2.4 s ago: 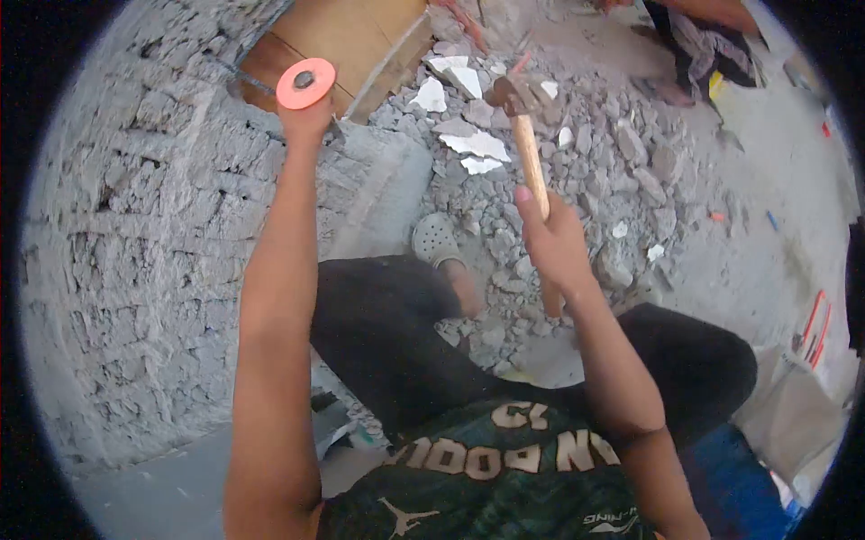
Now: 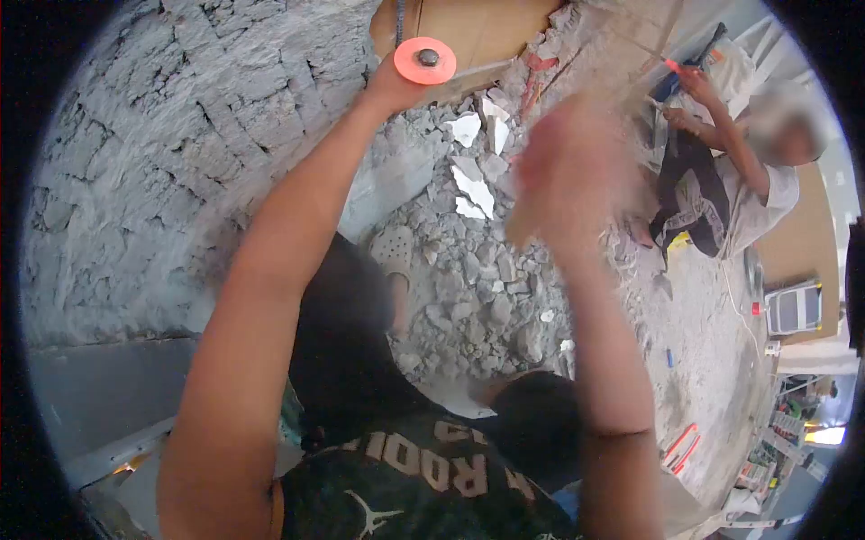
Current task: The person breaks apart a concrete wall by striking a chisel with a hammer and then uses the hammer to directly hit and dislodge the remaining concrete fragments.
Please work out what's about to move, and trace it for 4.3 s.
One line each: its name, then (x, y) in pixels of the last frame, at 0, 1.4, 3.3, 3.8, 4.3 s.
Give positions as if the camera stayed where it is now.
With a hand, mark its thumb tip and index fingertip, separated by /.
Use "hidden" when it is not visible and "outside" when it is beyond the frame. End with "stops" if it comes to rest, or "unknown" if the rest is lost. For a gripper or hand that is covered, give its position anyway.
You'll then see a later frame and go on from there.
steel chisel with orange hand guard: (422, 63) (424, 79) (428, 149) stops
claw hammer with wooden handle: (574, 135) (528, 140) (606, 271) (496, 242) (480, 233)
left hand: (440, 70)/(436, 50) (444, 90)/(441, 65) (446, 155)/(448, 120) (447, 151)/(448, 121) (452, 155)/(451, 127)
right hand: (572, 125)/(574, 132) (527, 178)/(516, 198) (524, 265)/(523, 266) (465, 260)/(469, 266) (457, 258)/(460, 266)

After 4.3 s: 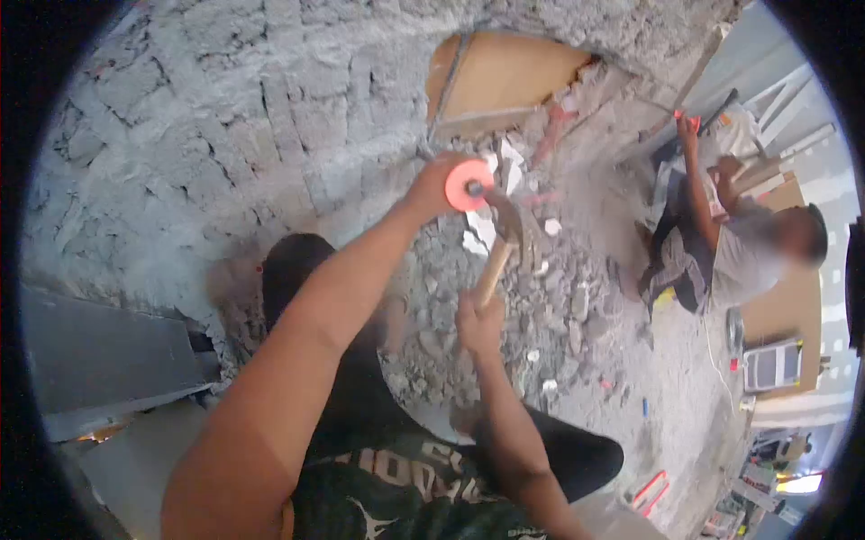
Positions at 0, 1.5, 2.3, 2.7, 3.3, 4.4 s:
steel chisel with orange hand guard: (465, 182) (471, 258) (480, 264) (460, 235) (463, 227) (456, 209)
claw hammer with wooden handle: (495, 267) (574, 293) (554, 288) (544, 286) (614, 335) (476, 286)
left hand: (482, 192)/(487, 167) (472, 261)/(488, 253) (479, 269)/(493, 260) (461, 238)/(470, 229) (464, 236)/(477, 224) (460, 223)/(475, 209)
right hand: (471, 288)/(472, 295) (551, 300)/(547, 308) (531, 299)/(529, 308) (522, 298)/(520, 308) (560, 306)/(556, 314) (461, 303)/(460, 307)

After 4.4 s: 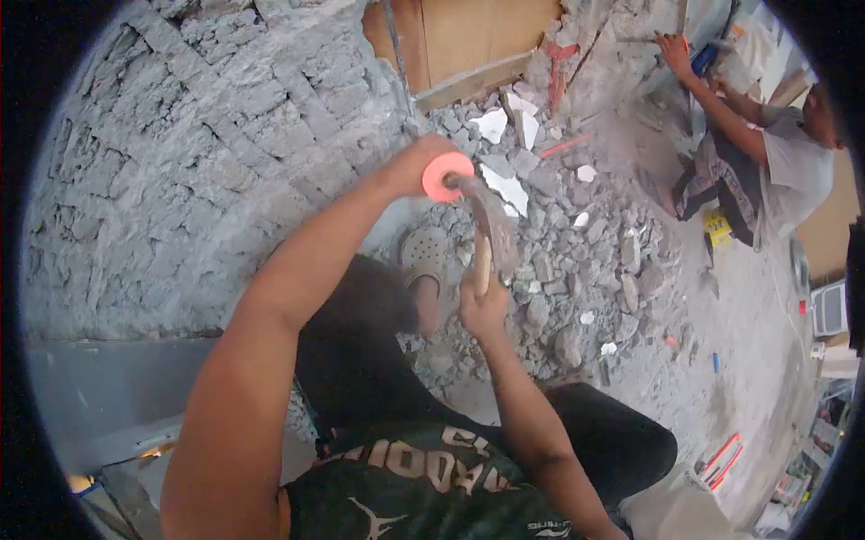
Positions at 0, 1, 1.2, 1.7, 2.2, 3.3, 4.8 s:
steel chisel with orange hand guard: (442, 174) (436, 208) (462, 154) (473, 190) (453, 169) (447, 221) (406, 142)
claw hammer with wooden handle: (484, 252) (526, 255) (539, 249) (560, 246) (548, 246) (532, 236) (495, 263)
left hand: (451, 188)/(462, 169) (439, 214)/(435, 206) (474, 169)/(473, 151) (481, 198)/(492, 177) (463, 179)/(470, 163) (460, 220)/(468, 200) (426, 144)/(413, 127)
right hand: (470, 275)/(471, 279) (510, 266)/(514, 270) (517, 263)/(520, 270) (537, 254)/(536, 264) (526, 254)/(527, 265) (506, 249)/(508, 259) (441, 289)/(456, 282)

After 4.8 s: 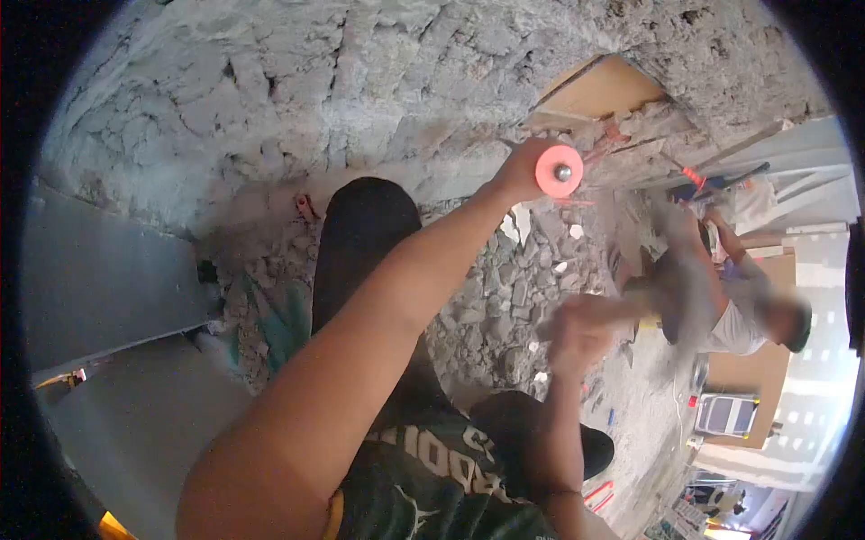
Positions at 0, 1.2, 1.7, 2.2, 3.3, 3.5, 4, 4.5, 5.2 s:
steel chisel with orange hand guard: (554, 169) (566, 202) (573, 201) (572, 204) (567, 208) (554, 208) (550, 274) (523, 238) (581, 130)
claw hammer with wooden handle: (629, 308) (647, 312) (586, 278) (580, 294) (672, 374) (548, 275) (659, 351) (647, 323) (672, 334)
left hand: (570, 183)/(570, 163) (571, 210)/(578, 196) (578, 203)/(589, 182) (571, 212)/(587, 193) (568, 213)/(584, 199) (553, 217)/(571, 201) (549, 280)/(561, 273) (520, 246)/(538, 239) (590, 147)/(593, 133)
right hand: (578, 307)/(581, 304) (612, 301)/(611, 302) (556, 280)/(551, 282) (553, 291)/(550, 287) (671, 357)/(670, 356) (529, 283)/(520, 285) (653, 328)/(650, 328) (623, 309)/(625, 308) (651, 320)/(645, 320)

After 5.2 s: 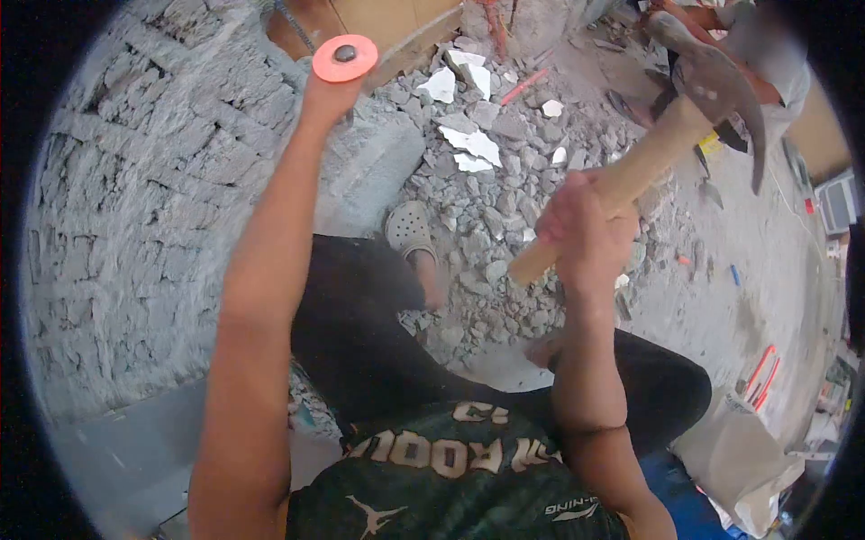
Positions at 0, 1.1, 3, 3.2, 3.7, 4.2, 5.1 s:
steel chisel with orange hand guard: (345, 62) (344, 72) (350, 77) (353, 85) (360, 80) (374, 65) (480, 146)
claw hammer with wooden handle: (642, 165) (581, 39) (395, 152) (422, 109) (418, 164) (457, 127) (711, 156)
left hand: (370, 61)/(363, 48) (358, 79)/(352, 57) (367, 85)/(359, 63) (367, 89)/(362, 68) (377, 80)/(373, 57) (390, 75)/(383, 55) (487, 155)/(485, 138)
right hand: (576, 171)/(573, 176) (625, 29)/(447, 43) (401, 163)/(430, 167) (414, 126)/(426, 165) (419, 177)/(431, 204) (430, 130)/(460, 139) (725, 187)/(654, 170)

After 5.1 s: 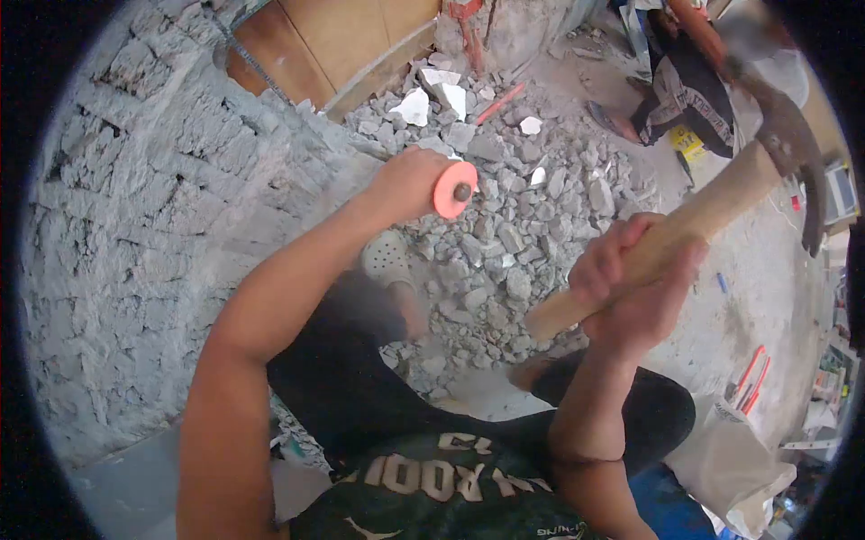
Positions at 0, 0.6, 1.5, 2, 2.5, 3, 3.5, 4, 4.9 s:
steel chisel with orange hand guard: (450, 188) (393, 99) (364, 75) (376, 82) (377, 84) (382, 89) (390, 94) (395, 101) (443, 245)
claw hammer with wooden handle: (703, 216) (636, 181) (588, 130) (506, 144) (457, 167) (526, 161) (654, 175) (633, 190) (591, 170)
left hand: (458, 197)/(455, 178) (409, 109)/(405, 88) (391, 89)/(382, 74) (397, 91)/(390, 73) (397, 100)/(396, 77) (396, 103)/(392, 82) (401, 113)/(401, 87) (401, 116)/(402, 91) (439, 253)/(434, 240)
right hand: (715, 250)/(637, 231) (653, 194)/(591, 198) (593, 115)/(560, 126) (514, 136)/(500, 173) (461, 165)/(464, 184) (491, 161)/(492, 168) (617, 147)/(598, 144) (665, 163)/(643, 136) (597, 164)/(569, 182)

